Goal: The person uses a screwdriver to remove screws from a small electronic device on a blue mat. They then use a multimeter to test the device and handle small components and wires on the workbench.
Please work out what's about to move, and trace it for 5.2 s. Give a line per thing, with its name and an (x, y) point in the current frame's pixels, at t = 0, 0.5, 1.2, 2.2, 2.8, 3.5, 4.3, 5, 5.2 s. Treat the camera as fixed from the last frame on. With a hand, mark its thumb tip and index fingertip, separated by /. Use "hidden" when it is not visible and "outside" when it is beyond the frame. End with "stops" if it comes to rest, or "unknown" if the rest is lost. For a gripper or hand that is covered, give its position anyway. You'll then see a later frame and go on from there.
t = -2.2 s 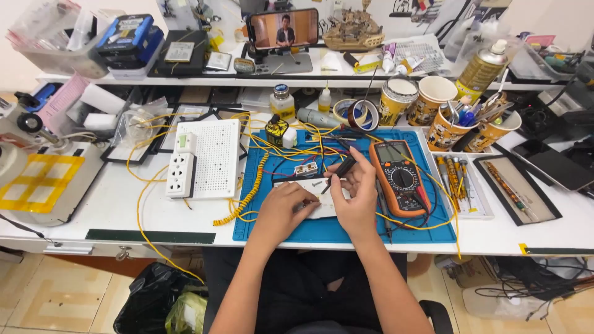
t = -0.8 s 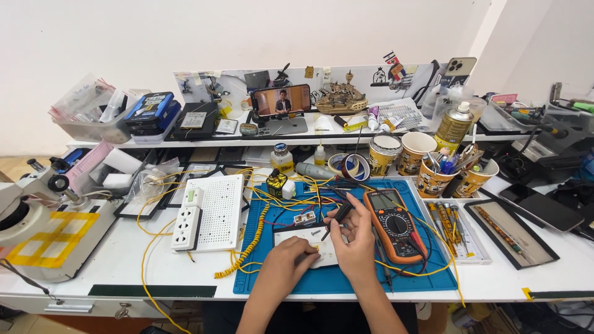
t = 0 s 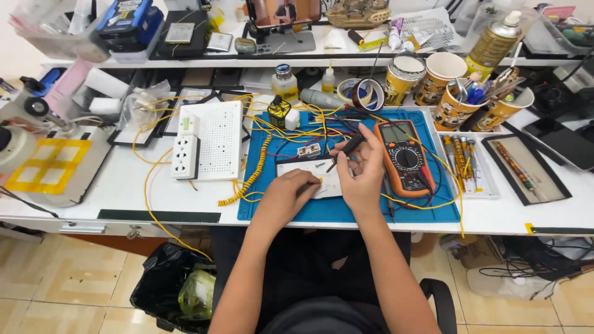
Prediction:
black-handled screwdriver: (349, 148) (349, 147) (348, 148) (335, 152) (329, 154) (324, 164) (324, 166) (326, 162) (328, 163)
right hand: (342, 155)/(362, 126) (342, 155)/(361, 125) (341, 156)/(361, 125) (329, 160)/(344, 130) (322, 163)/(333, 136) (315, 168)/(316, 149) (317, 171)/(322, 149) (320, 170)/(325, 147) (323, 169)/(328, 145)

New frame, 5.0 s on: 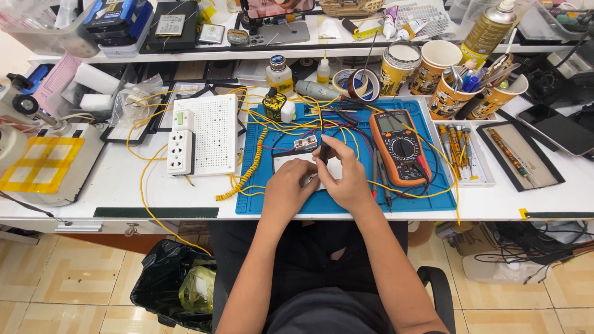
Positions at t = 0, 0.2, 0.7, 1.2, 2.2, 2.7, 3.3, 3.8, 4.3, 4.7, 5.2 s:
left hand: (319, 178)/(316, 172) (320, 179)/(317, 172) (319, 179)/(318, 170) (318, 179)/(317, 171) (318, 180)/(315, 155) (318, 181)/(316, 159) (319, 180)/(318, 168) (320, 177)/(319, 171) (319, 175)/(318, 170) (319, 174)/(318, 169) (318, 178)/(315, 173)
right hand: (318, 160)/(322, 137) (320, 159)/(325, 135) (325, 160)/(330, 132) (319, 160)/(327, 135) (326, 155)/(340, 126) (326, 155)/(343, 124) (318, 162)/(323, 138) (323, 160)/(325, 139) (321, 156)/(328, 133) (324, 158)/(331, 133) (313, 165)/(326, 138)

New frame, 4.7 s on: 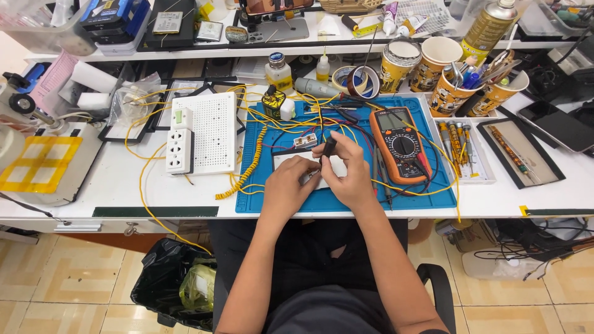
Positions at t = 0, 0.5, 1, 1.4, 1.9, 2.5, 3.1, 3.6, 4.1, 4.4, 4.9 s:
black-handled screwdriver: (329, 148) (325, 156) (333, 148) (333, 150) (331, 145) (331, 144) (343, 138) (326, 152) (320, 156) (311, 164) (310, 159)
left hand: (321, 174)/(319, 168) (319, 178)/(317, 173) (314, 171)/(313, 165) (312, 178)/(307, 171) (323, 175)/(321, 170) (319, 175)/(321, 171) (316, 169)/(316, 166) (289, 162)/(292, 157) (278, 161)/(280, 149) (291, 166)/(293, 153) (309, 164)/(311, 147)
right hand: (326, 157)/(333, 132) (315, 164)/(327, 137) (330, 160)/(333, 125) (330, 162)/(331, 130) (325, 155)/(329, 128) (326, 154)/(335, 125) (335, 145)/(356, 117) (318, 162)/(335, 134) (313, 167)/(324, 140) (302, 176)/(308, 149) (313, 176)/(305, 143)

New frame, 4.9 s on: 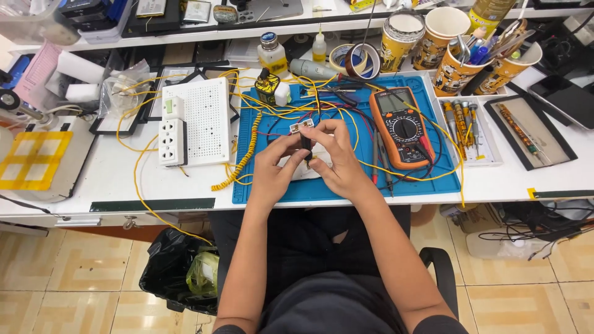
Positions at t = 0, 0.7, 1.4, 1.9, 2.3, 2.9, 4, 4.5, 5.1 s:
left hand: (306, 150)/(307, 132) (314, 153)/(303, 139) (315, 160)/(309, 147) (311, 171)/(311, 152) (310, 165)/(308, 159) stops
right hand: (310, 163)/(301, 128) (311, 163)/(301, 128) (306, 159)/(306, 132) (304, 155)/(305, 136) (299, 147)/(291, 126) (305, 149)/(301, 124) stops

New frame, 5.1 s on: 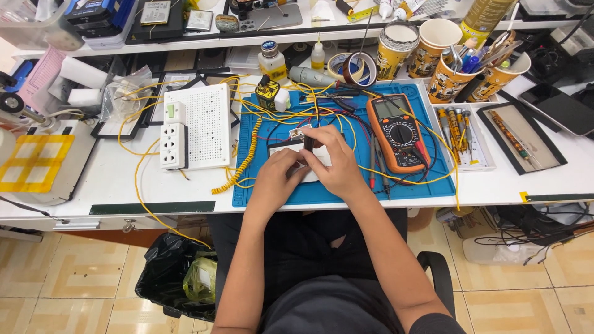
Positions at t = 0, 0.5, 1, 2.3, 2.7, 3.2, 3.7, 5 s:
black-handled screwdriver: (308, 143) (311, 140) (310, 144) (312, 137) (314, 136) (345, 124) (351, 135) (342, 135)
right hand: (304, 149)/(304, 128) (308, 149)/(306, 122) (303, 150)/(304, 124) (309, 149)/(312, 117) (308, 148)/(315, 115) (336, 127)/(356, 96) (340, 125)/(336, 112) (333, 127)/(327, 120)

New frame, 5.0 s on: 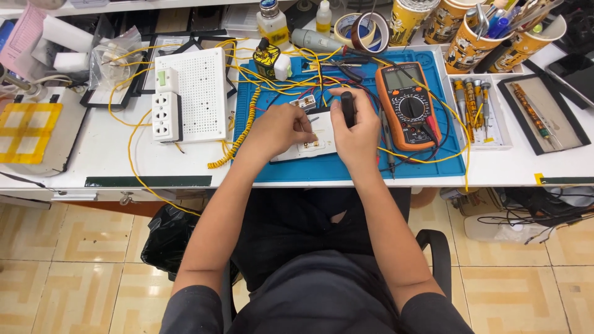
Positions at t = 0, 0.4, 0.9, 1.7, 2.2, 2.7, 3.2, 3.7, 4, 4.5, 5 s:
black-handled screwdriver: (348, 109) (348, 109) (348, 109) (346, 110) (336, 126) (333, 132) (332, 135) (323, 143) (322, 142) (328, 137) (341, 130)
left hand: (312, 140)/(309, 133) (294, 131)/(294, 126) (304, 134)/(304, 130) (282, 115)/(282, 116) (312, 150)/(315, 139) (306, 140)/(309, 129) (304, 141)/(308, 131) (298, 133)/(303, 126) (292, 129)/(299, 121) (304, 141)/(307, 132) (284, 129)/(285, 124)
right hand: (338, 101)/(331, 92) (338, 99)/(331, 91) (338, 99)/(331, 90) (337, 100)/(329, 94) (325, 127)/(317, 117) (326, 138)/(321, 129) (326, 140)/(316, 131) (316, 146)/(316, 139) (315, 143)/(312, 139) (308, 138)/(306, 134) (322, 121)/(320, 123)

